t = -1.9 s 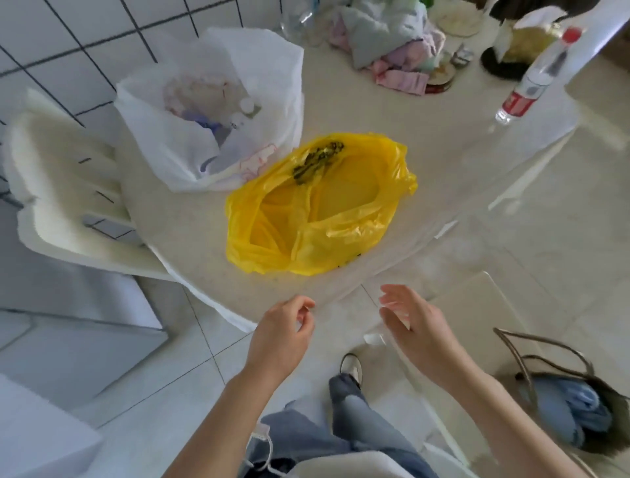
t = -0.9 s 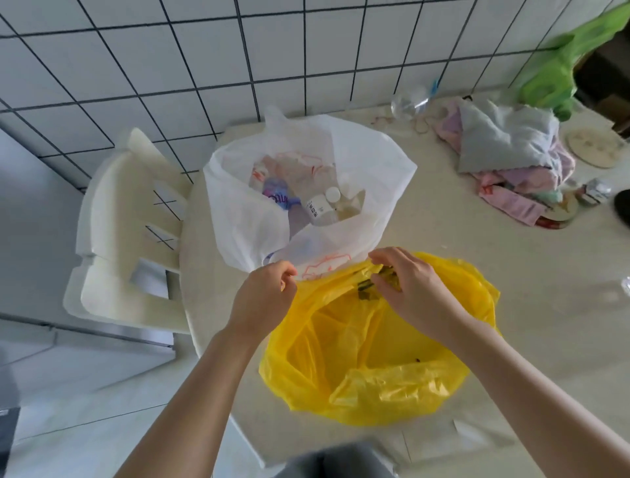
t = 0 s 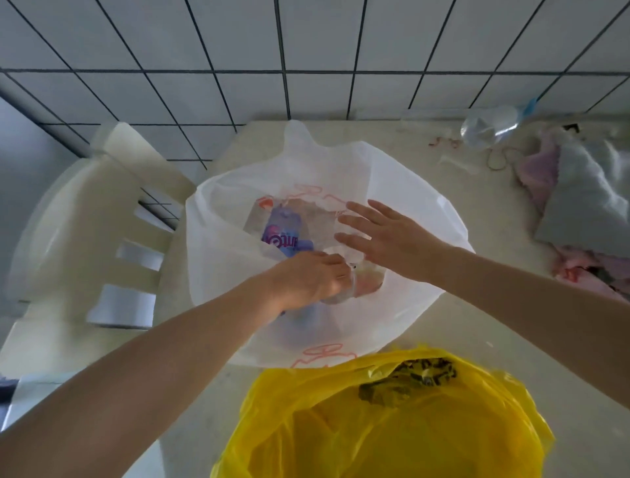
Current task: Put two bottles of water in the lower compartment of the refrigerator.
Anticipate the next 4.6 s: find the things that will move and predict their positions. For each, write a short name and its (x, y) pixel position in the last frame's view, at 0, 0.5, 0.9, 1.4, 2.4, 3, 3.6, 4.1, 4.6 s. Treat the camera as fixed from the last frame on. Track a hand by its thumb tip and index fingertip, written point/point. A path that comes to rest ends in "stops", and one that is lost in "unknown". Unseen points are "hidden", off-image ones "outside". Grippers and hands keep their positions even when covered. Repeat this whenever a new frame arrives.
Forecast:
white-capped water bottle with white label and black characters: (330, 262) (329, 254) (328, 239) (305, 221) outside hidden hidden hidden hidden
white-capped water bottle with red Wahaha label: (357, 258) (359, 253) (361, 249) (372, 230) outside hidden hidden hidden hidden
left hand: (312, 292)/(340, 285) (338, 295)/(357, 291) (331, 273)/(347, 265) (318, 220)/(307, 197) outside unknown
right hand: (371, 251)/(345, 234) (364, 245)/(342, 236) (363, 233)/(347, 218) (366, 215)/(363, 185) outside unknown

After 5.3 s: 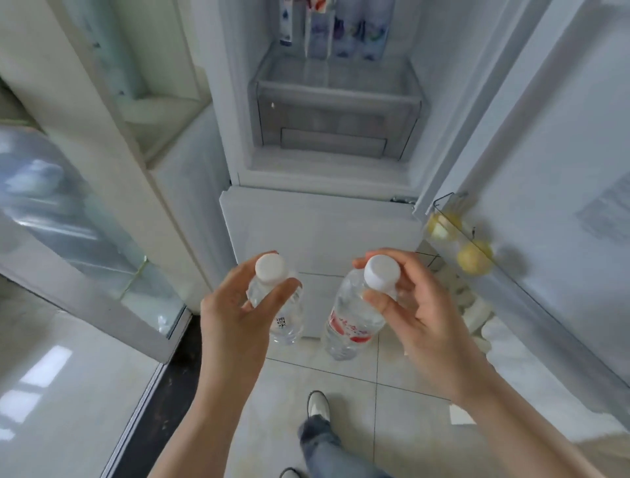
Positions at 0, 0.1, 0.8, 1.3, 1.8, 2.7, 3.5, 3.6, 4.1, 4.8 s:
white-capped water bottle with white label and black characters: (279, 304) (286, 258) (320, 21) outside outside (323, 4) (335, 13) (341, 12) (355, 5) (354, 7)
white-capped water bottle with red Wahaha label: (357, 310) (360, 265) (372, 28) outside outside outside (364, 11) (371, 11) outside outside
left hand: (298, 282)/(282, 256) (307, 247)/(294, 221) outside outside outside (335, 22)/outside (337, 59)/(325, 29) (342, 58)/(331, 28) (354, 58)/(338, 26) (345, 71)/(337, 45)
right hand: (364, 294)/(362, 264) (369, 253)/(370, 229) (385, 6)/outside outside outside outside (347, 56)/(375, 21) (353, 56)/(381, 21) (365, 39)/(392, 9) (370, 40)/(392, 15)

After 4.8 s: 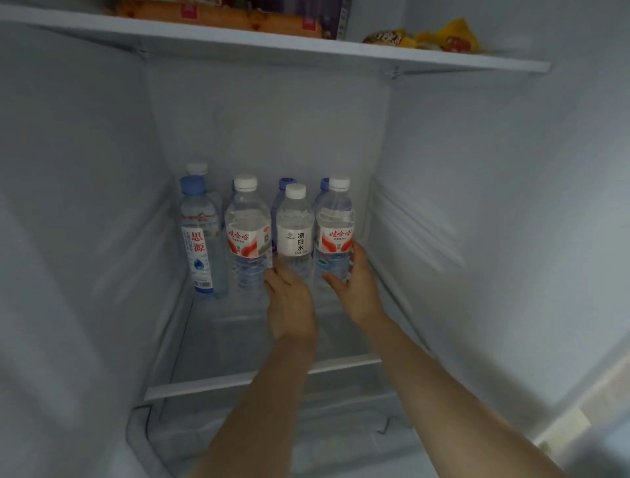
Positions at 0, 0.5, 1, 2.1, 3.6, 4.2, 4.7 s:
left hand: (296, 305)/(277, 275) (296, 341)/(288, 318) outside unknown
right hand: (324, 274)/(344, 240) (355, 311)/(359, 289) outside unknown

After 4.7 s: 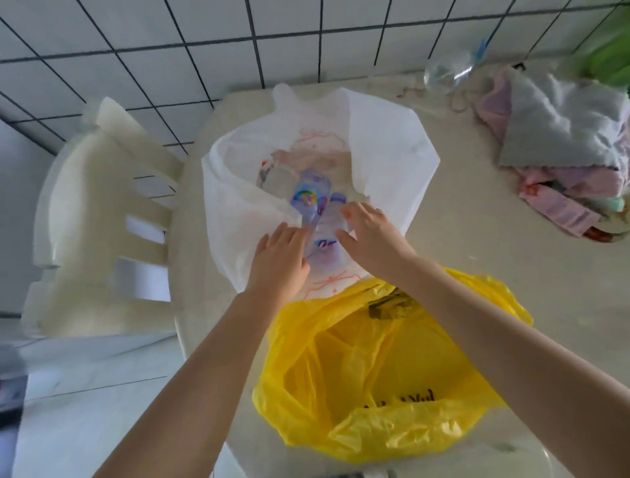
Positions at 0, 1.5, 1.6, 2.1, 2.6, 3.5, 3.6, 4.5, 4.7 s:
purple-capped Ganten water bottle: (308, 200) (305, 230) (311, 232) (311, 229) (292, 220) outside outside outside outside
purple-capped Ganten water bottle: (328, 234) (343, 235) (352, 236) (345, 246) (360, 230) outside outside outside outside
left hand: (302, 259)/(305, 226) (296, 224)/(290, 209) (308, 226)/(299, 209) (329, 246)/(307, 204) (320, 234)/(275, 189) outside outside unknown
right hand: (341, 229)/(344, 212) (327, 254)/(357, 222) (332, 254)/(362, 223) (328, 262)/(353, 227) (340, 252)/(379, 204) outside outside outside unknown

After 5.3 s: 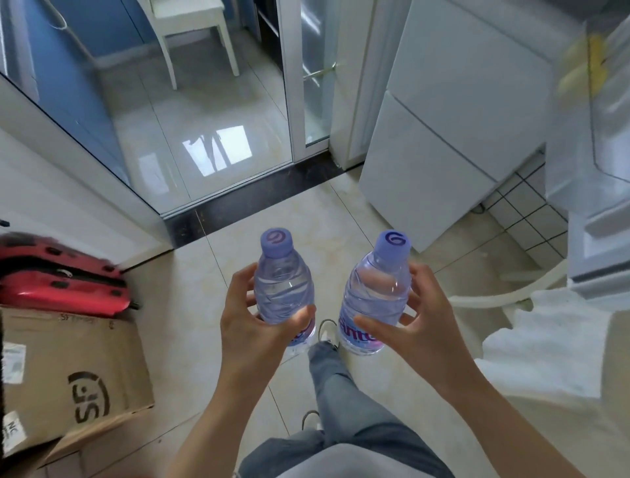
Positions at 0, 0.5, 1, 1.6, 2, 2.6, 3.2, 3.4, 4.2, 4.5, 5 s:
purple-capped Ganten water bottle: (283, 289) (323, 136) (364, 38) outside outside outside outside outside outside outside outside
purple-capped Ganten water bottle: (375, 295) (393, 141) (423, 53) outside outside outside outside outside outside outside outside
left hand: (312, 309)/(269, 264) (346, 154)/(312, 117) (377, 60)/(362, 20) outside outside outside outside outside outside outside outside
right hand: (356, 323)/(382, 270) (376, 156)/(399, 127) (406, 65)/(434, 44) outside outside outside outside outside outside outside outside

